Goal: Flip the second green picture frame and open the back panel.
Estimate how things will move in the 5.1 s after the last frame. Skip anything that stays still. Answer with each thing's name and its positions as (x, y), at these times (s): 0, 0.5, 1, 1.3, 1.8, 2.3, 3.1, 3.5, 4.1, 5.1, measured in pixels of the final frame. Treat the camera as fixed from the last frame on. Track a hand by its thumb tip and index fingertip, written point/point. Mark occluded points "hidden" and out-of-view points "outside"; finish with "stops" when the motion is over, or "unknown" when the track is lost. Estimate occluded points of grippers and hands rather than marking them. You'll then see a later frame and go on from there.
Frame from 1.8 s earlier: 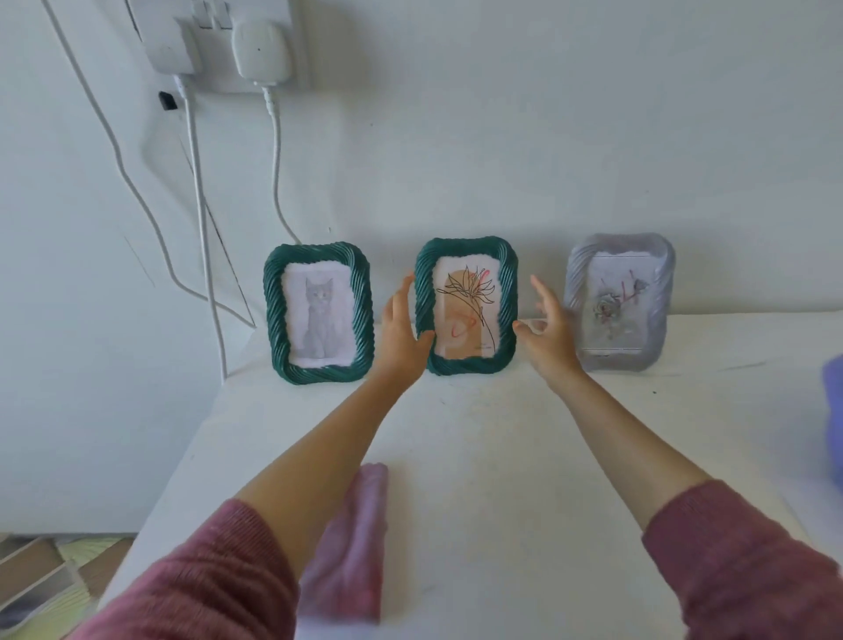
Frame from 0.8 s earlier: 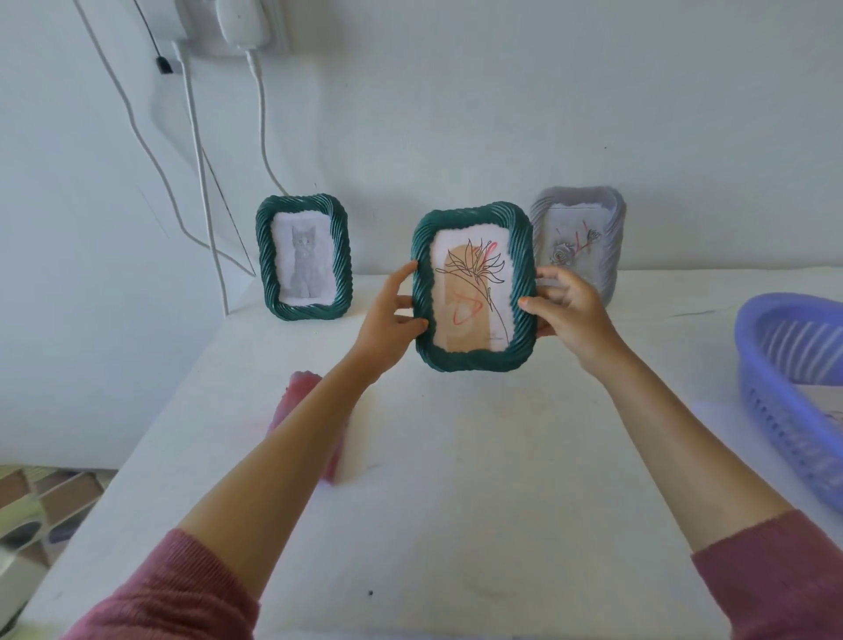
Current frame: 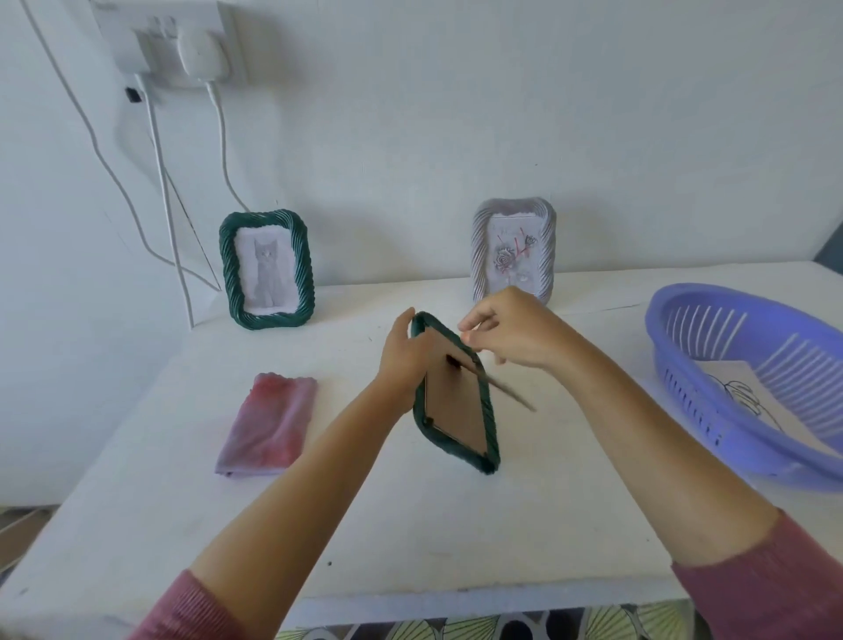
green rope-textured picture frame: (454, 393) (468, 413) (467, 414) (464, 415) (464, 416) (460, 415) (464, 414) (463, 417) (469, 411) (475, 412)
brown cardboard back panel: (456, 396) (465, 414) (465, 413) (462, 414) (462, 415) (458, 413) (462, 412) (463, 413) (465, 408) (476, 398)
left hand: (430, 332)/(412, 307) (408, 395)/(414, 373) (419, 359)/(420, 358) (420, 359)/(420, 362) (427, 359)/(419, 364) (423, 348)/(416, 357) (433, 464)/(430, 445) (433, 466)/(433, 453) (427, 397)/(417, 383) (441, 382)/(442, 367)
right hand: (463, 333)/(457, 330) (470, 420)/(466, 403) (490, 358)/(484, 358) (488, 357)/(486, 360) (487, 355)/(483, 358) (486, 355)/(484, 359) (499, 456)/(499, 435) (501, 468)/(506, 456) (511, 409)/(510, 395) (500, 401)/(500, 384)

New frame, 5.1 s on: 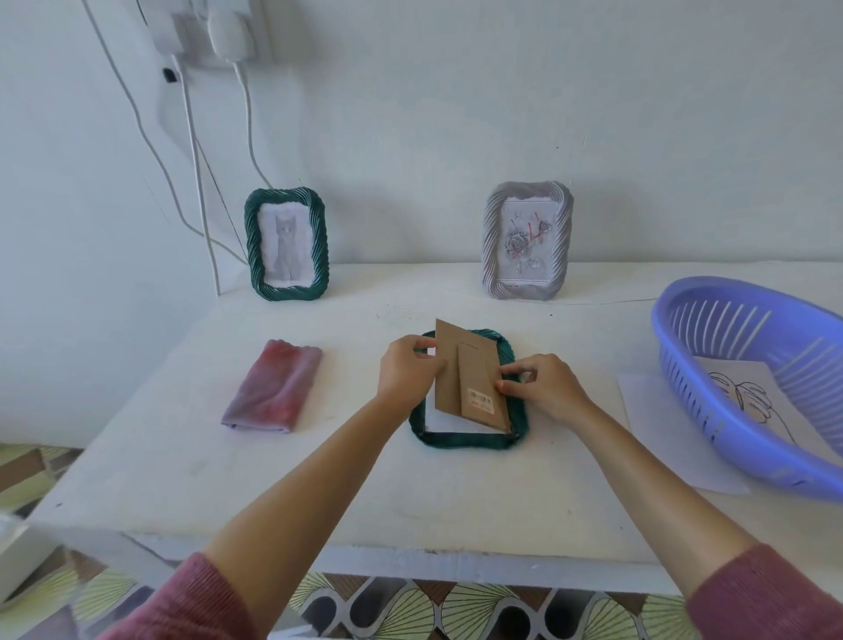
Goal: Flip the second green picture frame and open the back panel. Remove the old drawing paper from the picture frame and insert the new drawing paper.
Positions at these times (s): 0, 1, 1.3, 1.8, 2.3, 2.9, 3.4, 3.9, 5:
brown cardboard back panel: (470, 377) (371, 382) stops
paper with orange flower drawing: (445, 416) (445, 416) (445, 416) (452, 382) (590, 360) (694, 436) (676, 443) stops
paper with monstera leaf drawing: (757, 405) (757, 405) (757, 405) (757, 405) (757, 405) (757, 405) (753, 407) (766, 403) (462, 372)
purple plastic basket: (764, 383) (764, 383) (764, 383) (764, 383) (806, 393) (831, 391) (806, 395) (812, 395) (754, 379)
left hand: (435, 359)/(438, 345) (348, 360)/(352, 367) (439, 371)/(423, 370) (433, 371)/(429, 359) (531, 341)/(547, 323) (629, 406)/(636, 391) (693, 359)/(673, 329) (696, 354)/(681, 332) (424, 343)/(444, 363)
right hand: (494, 382)/(497, 366) (487, 387)/(488, 361) (486, 386)/(487, 359) (487, 379)/(485, 359) (680, 396)/(703, 379) (703, 400)/(774, 383) (767, 421)/(807, 423) (833, 415)/(825, 418) (483, 372)/(498, 346)

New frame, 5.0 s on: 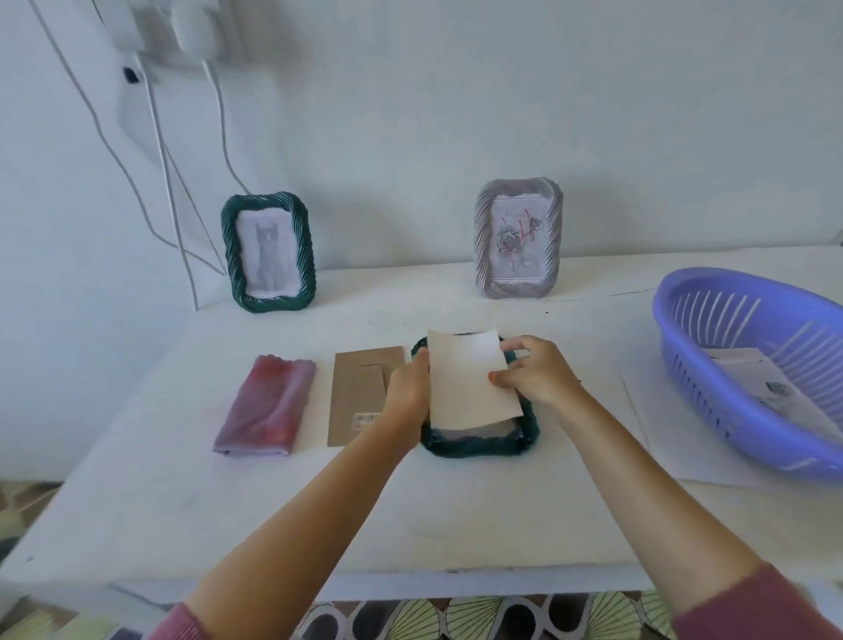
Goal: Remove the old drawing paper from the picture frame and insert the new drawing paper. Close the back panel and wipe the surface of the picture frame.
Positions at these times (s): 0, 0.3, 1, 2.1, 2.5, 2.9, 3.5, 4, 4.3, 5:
brown cardboard back panel: (365, 395) (365, 395) (365, 395) (372, 393) (360, 392) (447, 371) (475, 382) (474, 390) stops
paper with monstera leaf drawing: (472, 379) (470, 387) (478, 384) (488, 396) (488, 396) (488, 396) (488, 396) hidden hidden hidden
left hand: (426, 350)/(447, 370) (423, 374)/(417, 357) (442, 385)/(431, 363) (379, 387)/(340, 354) (389, 388)/(331, 361) (473, 361)/(416, 330) (495, 372)/(439, 354) (491, 379)/(438, 361) (493, 384)/(439, 368) (431, 401)/(424, 399)
right hand: (488, 377)/(500, 348) (491, 385)/(496, 359) (502, 368)/(501, 355) (497, 379)/(493, 359) (497, 371)/(495, 356) (491, 350)/(489, 336) (512, 374)/(503, 371) (516, 376)/(507, 377) (513, 371)/(505, 369) (511, 397)/(524, 388)

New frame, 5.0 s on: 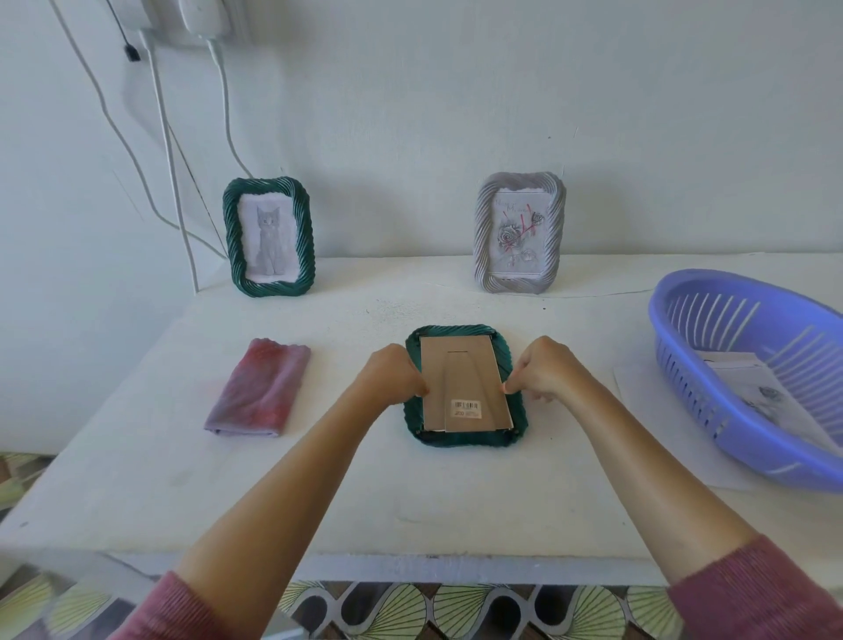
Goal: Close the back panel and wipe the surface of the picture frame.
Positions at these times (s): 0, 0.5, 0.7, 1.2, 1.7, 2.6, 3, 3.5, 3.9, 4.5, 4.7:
left hand: (423, 391)/(415, 389) (432, 424)/(423, 417) (428, 428)/(421, 424) (437, 431)/(424, 427) (427, 434)/(429, 420) (430, 424)/(432, 422) (430, 415)/(436, 410) (404, 334)/(411, 329) (424, 334)/(423, 327) (426, 334)/(428, 335) (408, 334)/(411, 325)
right hand: (502, 391)/(517, 383) (499, 410)/(516, 401) (496, 421)/(518, 411) (509, 425)/(511, 419) (499, 437)/(503, 417) (512, 425)/(519, 435) (506, 429)/(509, 430) (486, 335)/(481, 324) (484, 338)/(482, 336) (484, 335)/(481, 335) (503, 331)/(495, 321)

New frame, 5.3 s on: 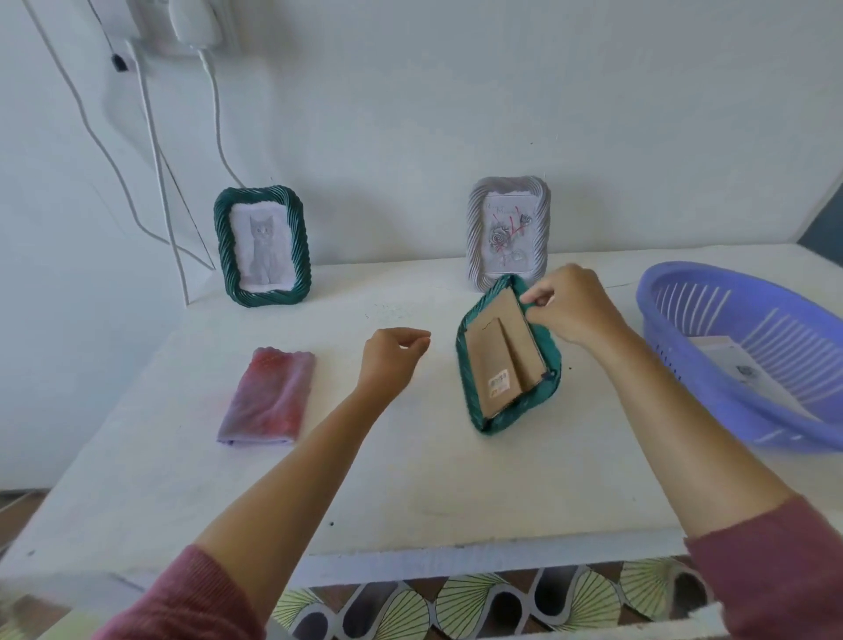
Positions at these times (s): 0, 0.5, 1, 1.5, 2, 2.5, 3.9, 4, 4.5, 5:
green rope-textured picture frame: (507, 354) (441, 384) (450, 393) (449, 392) (451, 392) (449, 393) (445, 394) (445, 394) (445, 394) (452, 392)
folded pink cloth: (267, 396) (267, 396) (267, 396) (271, 392) (383, 313) (498, 299) (459, 393) (478, 409) (462, 399) (491, 334)
left hand: (423, 336)/(425, 332) (408, 352)/(391, 324) (408, 368)/(398, 345) (321, 378)/(264, 361) (392, 297)/(369, 298) (408, 359)/(402, 337) (401, 364)/(400, 337) (401, 361)/(401, 337) (401, 363)/(400, 338) (437, 312)/(405, 287)
right hand: (533, 311)/(523, 299) (470, 335)/(467, 331) (479, 366)/(485, 336) (474, 363)/(485, 339) (445, 310)/(445, 303) (498, 305)/(491, 278) (450, 403)/(410, 389) (478, 421)/(431, 411) (451, 409)/(414, 406) (484, 313)/(467, 299)

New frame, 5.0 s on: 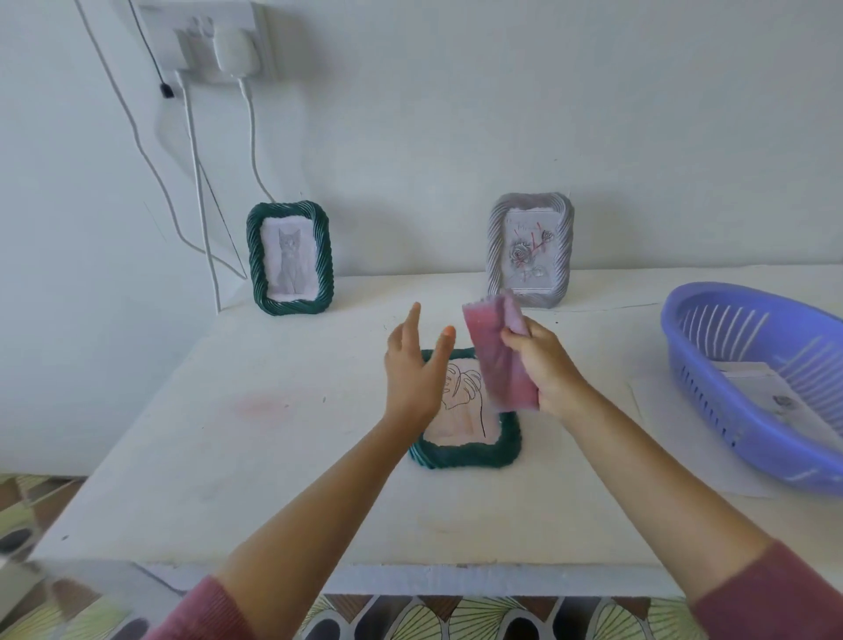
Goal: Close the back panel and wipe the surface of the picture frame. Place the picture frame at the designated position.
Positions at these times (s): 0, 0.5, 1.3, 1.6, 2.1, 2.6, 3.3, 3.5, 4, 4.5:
green rope-textured picture frame: (464, 408) (464, 408) (461, 385) (438, 317) (406, 242) (405, 251) stops
paper with monstera leaf drawing: (461, 402) (461, 402) (458, 381) (437, 316) (406, 243) (404, 252) stops
folded pink cloth: (502, 352) (330, 372) (313, 382) stops
left hand: (449, 328)/(419, 301) (355, 376)/(345, 335) (415, 385)/(409, 376) (399, 319)/(392, 303) (377, 256)/(370, 242) (376, 277)/(365, 251) (375, 279)/(365, 252) (375, 279)/(365, 252) (373, 278)/(361, 256) (485, 266)/(477, 231)
right hand: (497, 330)/(480, 315) (490, 334)/(476, 358) (483, 381)/(487, 381) (463, 319)/(459, 307) (427, 248)/(428, 240) (427, 279)/(438, 252) (428, 289)/(441, 261) (427, 289)/(440, 261) (428, 289)/(444, 259) (550, 245)/(577, 212)

